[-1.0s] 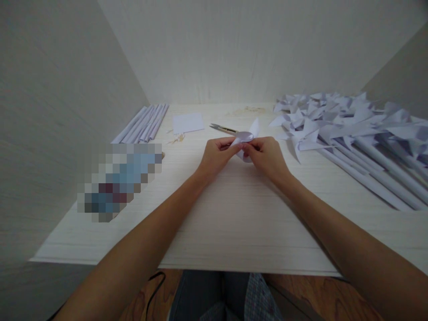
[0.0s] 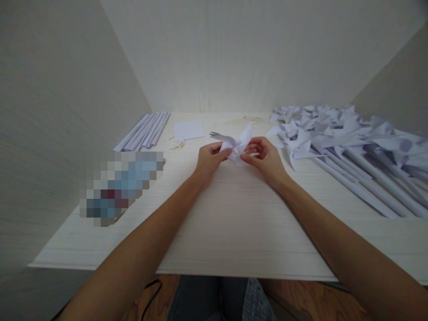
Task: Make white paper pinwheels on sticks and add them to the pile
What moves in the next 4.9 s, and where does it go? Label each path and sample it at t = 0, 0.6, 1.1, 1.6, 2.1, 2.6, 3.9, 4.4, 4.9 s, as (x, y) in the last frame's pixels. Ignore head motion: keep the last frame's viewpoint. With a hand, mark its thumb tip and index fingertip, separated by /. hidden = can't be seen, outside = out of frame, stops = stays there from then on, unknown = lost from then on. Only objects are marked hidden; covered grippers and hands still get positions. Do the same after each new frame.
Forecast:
white paper pinwheel head: (237, 147) (242, 153) (245, 154) (245, 156) (248, 152) (249, 148) (244, 155) stops
left hand: (234, 150)/(234, 149) (239, 156)/(242, 151) (240, 159)/(242, 154) (241, 161)/(245, 152) (240, 157)/(244, 150) (238, 146)/(242, 150) (234, 147)/(231, 152) (238, 149)/(234, 153) (238, 152)/(233, 152)
right hand: (239, 156)/(247, 144) (236, 158)/(240, 148) (239, 156)/(242, 151) (238, 155)/(241, 151) (240, 153)/(243, 148) (247, 150)/(247, 148) (241, 158)/(241, 154) stops

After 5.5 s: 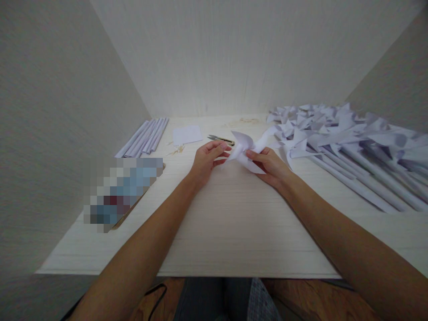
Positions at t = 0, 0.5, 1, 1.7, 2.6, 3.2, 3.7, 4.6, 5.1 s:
white paper pinwheel head: (246, 152) (251, 150) (252, 143) (243, 146) (240, 148) (256, 142) (260, 141) (253, 139) (254, 141)
left hand: (228, 144)/(228, 146) (229, 145)/(229, 147) (244, 161)/(232, 146) (243, 162)/(228, 143) (241, 157)/(219, 139) (238, 157)/(219, 140) (208, 138)/(201, 132) (164, 133)/(164, 133) (178, 111)/(182, 114)
right hand: (243, 153)/(243, 151) (249, 146)/(253, 147) (251, 140)/(254, 144) (241, 145)/(241, 147) (238, 148)/(239, 147) (253, 141)/(259, 143) (255, 138)/(261, 142) (252, 141)/(256, 140) (251, 140)/(253, 141)

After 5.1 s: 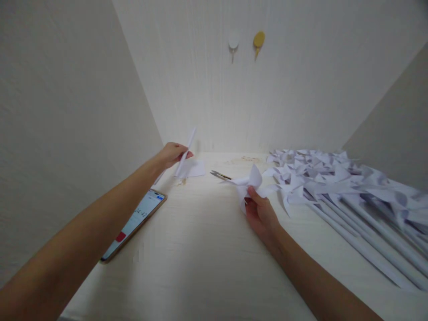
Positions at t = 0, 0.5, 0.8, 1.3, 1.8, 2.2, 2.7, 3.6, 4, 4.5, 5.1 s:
white paper pinwheel head: (249, 185) (257, 186) (252, 186) (252, 186) (252, 186) (247, 186) (243, 187) (236, 189) stops
rolled white paper stick: (185, 153) (225, 220) (217, 222) (223, 232) (222, 240) (221, 240) (221, 240) (217, 241) (214, 242) stops
left hand: (186, 150)/(190, 152) (227, 216)/(229, 193) (223, 198)/(229, 194) (229, 203)/(234, 198) (236, 213)/(238, 196) (238, 214)/(237, 194) (237, 215)/(237, 195) (236, 214)/(237, 197) (237, 217)/(237, 201) (237, 217)/(237, 205) (238, 218)/(238, 206)
right hand: (245, 185)/(249, 185) (252, 183)/(256, 186) (249, 184)/(253, 188) (252, 182)/(250, 188) (252, 181)/(249, 188) (246, 182)/(245, 186) (243, 184)/(244, 188) (240, 187)/(238, 190) (240, 190)/(238, 193) stops

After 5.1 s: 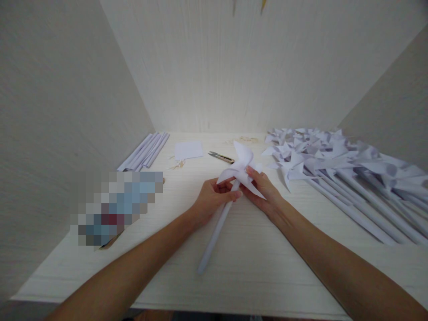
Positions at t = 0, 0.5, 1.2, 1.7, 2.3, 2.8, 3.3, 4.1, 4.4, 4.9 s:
white paper pinwheel head: (240, 169) (240, 169) (241, 167) (232, 159) (202, 154) (203, 151) (288, 154) (366, 170) (362, 174) (363, 177)
rolled white paper stick: (220, 220) (220, 221) (222, 218) (223, 212) (229, 196) (223, 198) (339, 202) outside (425, 226) (426, 229)
left hand: (245, 195)/(242, 183) (245, 195)/(242, 183) (245, 195)/(241, 182) (236, 182)/(230, 170) (223, 169)/(218, 162) (223, 170)/(213, 167) (234, 181)/(229, 165) (236, 187)/(231, 171) stops
right hand: (245, 167)/(242, 172) (244, 167)/(243, 173) (247, 165)/(240, 171) (260, 154)/(245, 163) (232, 180)/(235, 179) (216, 198)/(224, 191) (330, 208)/(331, 204) (425, 228)/(414, 224) (418, 228)/(411, 224) (417, 227)/(414, 224)

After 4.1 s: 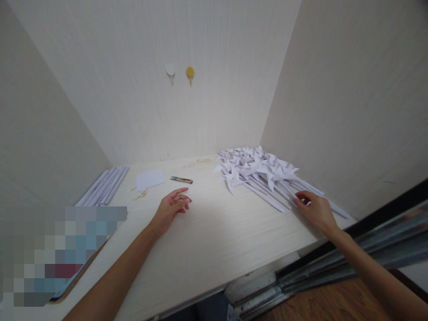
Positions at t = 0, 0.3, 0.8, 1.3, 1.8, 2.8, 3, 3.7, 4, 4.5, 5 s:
rolled white paper stick: (294, 196) (292, 197) (294, 198) (300, 210) hidden hidden hidden hidden hidden hidden hidden
left hand: (190, 201)/(188, 190) (191, 201)/(189, 190) (191, 202)/(189, 190) (190, 200)/(189, 194) (184, 199)/(183, 191) (160, 182)/(158, 185) (160, 182)/(158, 184) (163, 181)/(161, 185) (160, 176)/(161, 180) (159, 176)/(159, 180) (163, 181)/(162, 183)
right hand: (294, 198)/(293, 197) (293, 199)/(292, 198) (293, 198)/(294, 197) (267, 196)/(262, 193) (196, 204)/(192, 205) stops

